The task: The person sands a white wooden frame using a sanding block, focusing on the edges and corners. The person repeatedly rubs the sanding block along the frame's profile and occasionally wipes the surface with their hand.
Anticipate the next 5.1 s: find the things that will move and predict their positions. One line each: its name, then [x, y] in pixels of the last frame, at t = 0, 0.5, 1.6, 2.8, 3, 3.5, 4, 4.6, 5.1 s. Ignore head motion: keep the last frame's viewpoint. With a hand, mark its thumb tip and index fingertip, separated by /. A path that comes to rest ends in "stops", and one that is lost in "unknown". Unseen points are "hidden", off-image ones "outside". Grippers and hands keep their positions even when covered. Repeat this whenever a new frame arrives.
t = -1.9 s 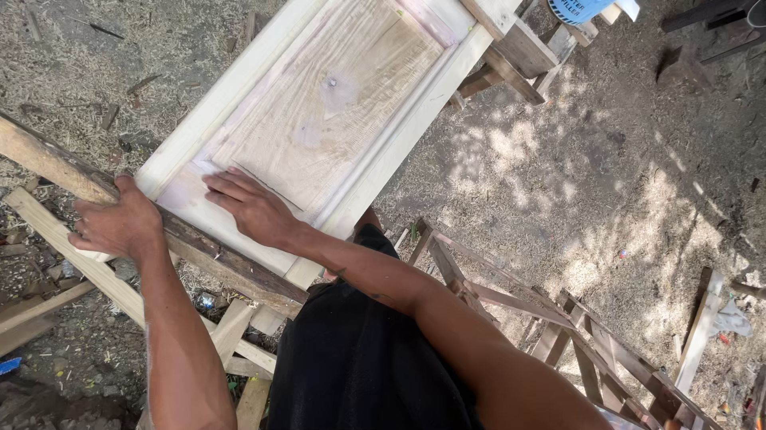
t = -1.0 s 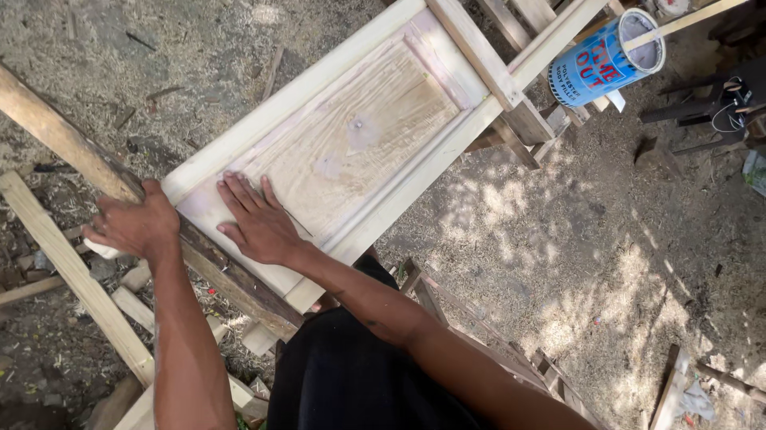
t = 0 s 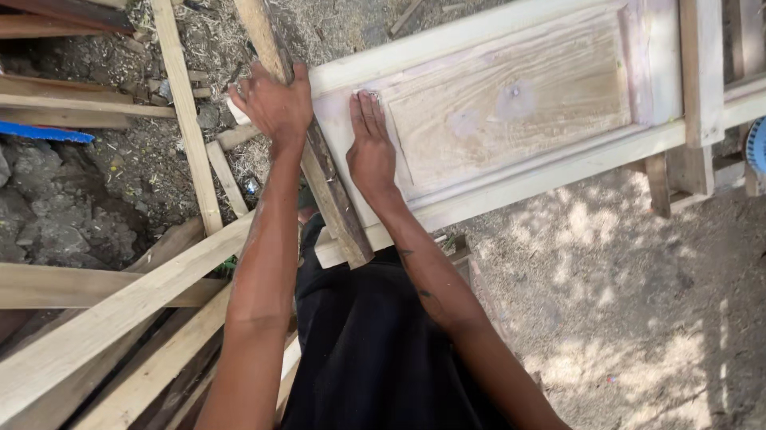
folded sandpaper sanding block: [365, 96] [387, 165] [393, 132] [393, 170] [391, 162] [393, 162] [393, 156] [398, 152] [386, 144]
left hand: [301, 66]/[266, 74] [301, 84]/[267, 80] [374, 124]/[395, 126] [377, 167]/[389, 166] [374, 158]/[387, 157] [367, 164]/[383, 160] [371, 159]/[387, 156] [391, 136]/[389, 134] [379, 135]/[377, 130]
right hand: [363, 142]/[356, 101] [384, 200]/[389, 162] [384, 148]/[393, 135] [384, 183]/[393, 170] [382, 178]/[394, 164] [379, 177]/[390, 164] [384, 172]/[394, 159] [390, 154]/[403, 154] [387, 153]/[390, 154]

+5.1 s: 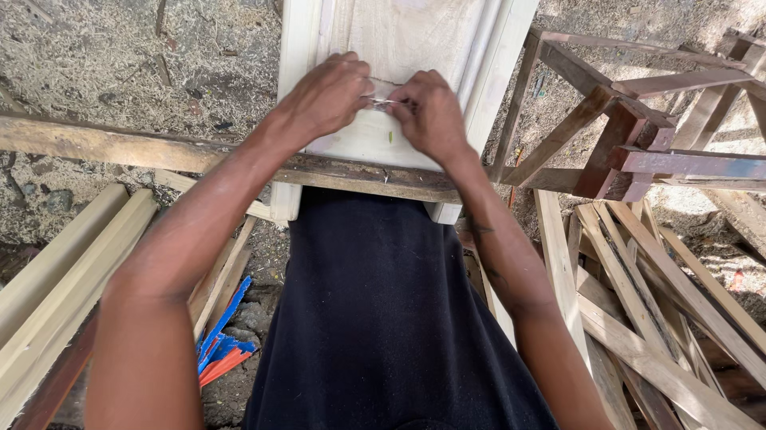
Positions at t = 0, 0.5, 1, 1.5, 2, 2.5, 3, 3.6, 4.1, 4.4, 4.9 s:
folded sandpaper sanding block: [382, 102] [374, 106] [369, 101] [438, 70] [370, 106] [342, 98] [327, 97] [312, 95] [303, 94] [316, 104] [316, 106]
left hand: [370, 103]/[363, 101] [365, 104]/[355, 109] [361, 98]/[351, 103] [274, 37]/[267, 23] [288, 50]/[278, 44] [279, 40]/[277, 45] [279, 37]/[265, 38] [278, 34]/[265, 38] [279, 31]/[265, 37] [274, 35]/[245, 26] [303, 109]/[307, 97]
right hand: [392, 106]/[394, 103] [390, 112]/[392, 109] [386, 109]/[390, 105] [457, 95]/[456, 87] [375, 115]/[379, 99] [359, 104]/[342, 84] [332, 99]/[323, 86] [326, 103]/[304, 87] [321, 100]/[298, 85] [332, 113]/[314, 93] [323, 116]/[313, 94]

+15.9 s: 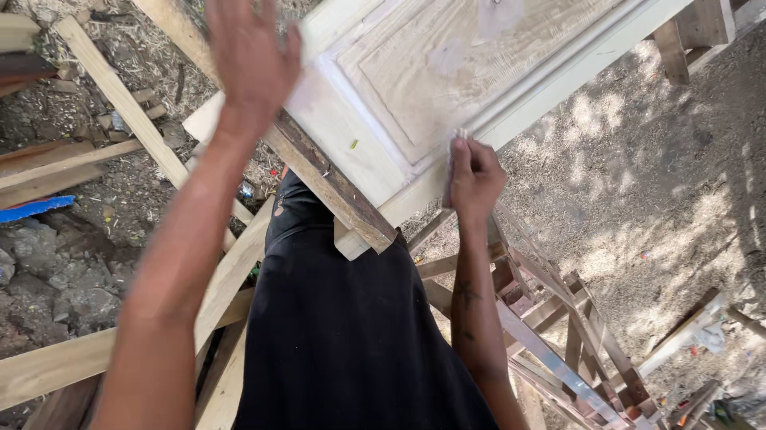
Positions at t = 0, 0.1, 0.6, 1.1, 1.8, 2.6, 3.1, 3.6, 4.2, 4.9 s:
folded sandpaper sanding block: [455, 161] [469, 199] [489, 235] [490, 238] [464, 229] [470, 247] [475, 252] [461, 243] [434, 218] [401, 164]
left hand: [321, 52]/[290, 2] [362, 79]/[327, 32] [428, 170]/[400, 138] [443, 213]/[414, 191] [430, 228]/[413, 206] [405, 181]/[407, 180] [387, 192]/[409, 178] [390, 220]/[392, 212] [417, 192]/[426, 173] [413, 47]/[421, 40]
right hand: [460, 144]/[458, 142] [481, 181]/[476, 181] [507, 215]/[501, 214] [505, 218]/[498, 217] [475, 210]/[469, 207] [483, 228]/[475, 229] [489, 235]/[482, 233] [475, 225]/[470, 222] [453, 203]/[451, 198] [420, 151]/[426, 146]

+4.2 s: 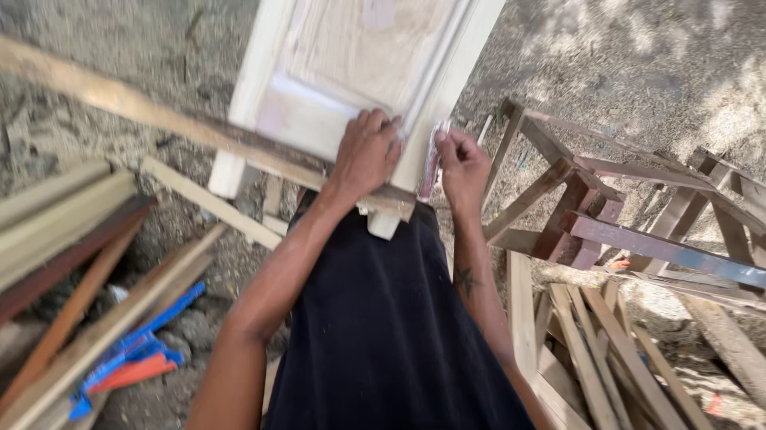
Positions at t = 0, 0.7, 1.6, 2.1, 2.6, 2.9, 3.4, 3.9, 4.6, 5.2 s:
folded sandpaper sanding block: [433, 159] [373, 125] outside [302, 20] [307, 30] outside outside outside outside outside
left hand: [399, 142]/[400, 121] [321, 19]/[327, 9] outside outside outside outside [286, 5]/[287, 5] outside outside outside
right hand: [443, 135]/[441, 133] [381, 105]/[388, 98] outside [300, 28]/[317, 8] [316, 32]/[328, 14] [292, 11]/outside [282, 29]/outside outside outside outside

